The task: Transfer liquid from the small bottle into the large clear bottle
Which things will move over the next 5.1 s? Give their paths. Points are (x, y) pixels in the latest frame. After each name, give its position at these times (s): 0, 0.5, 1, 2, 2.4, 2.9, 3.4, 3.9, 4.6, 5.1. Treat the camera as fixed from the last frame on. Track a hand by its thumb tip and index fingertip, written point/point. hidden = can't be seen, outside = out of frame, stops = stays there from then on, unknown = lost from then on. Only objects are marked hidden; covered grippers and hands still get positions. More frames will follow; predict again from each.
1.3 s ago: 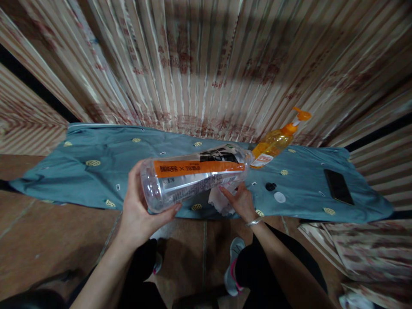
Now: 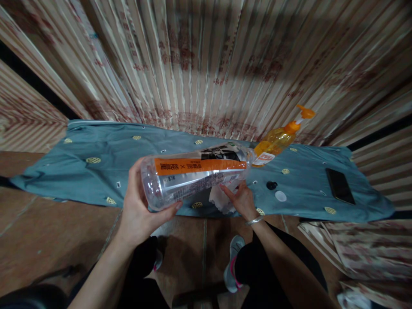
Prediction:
large clear bottle with orange label: (196, 173) (196, 173) (196, 173) (196, 173) (195, 173) (192, 174) (189, 173) stops
left hand: (181, 197)/(152, 160) (182, 198)/(154, 160) (180, 198)/(152, 161) (180, 198)/(152, 159) (185, 201)/(152, 159) (179, 198)/(149, 159) (176, 197)/(148, 157) (175, 194)/(148, 155) (172, 195)/(148, 155) (175, 198)/(147, 153)

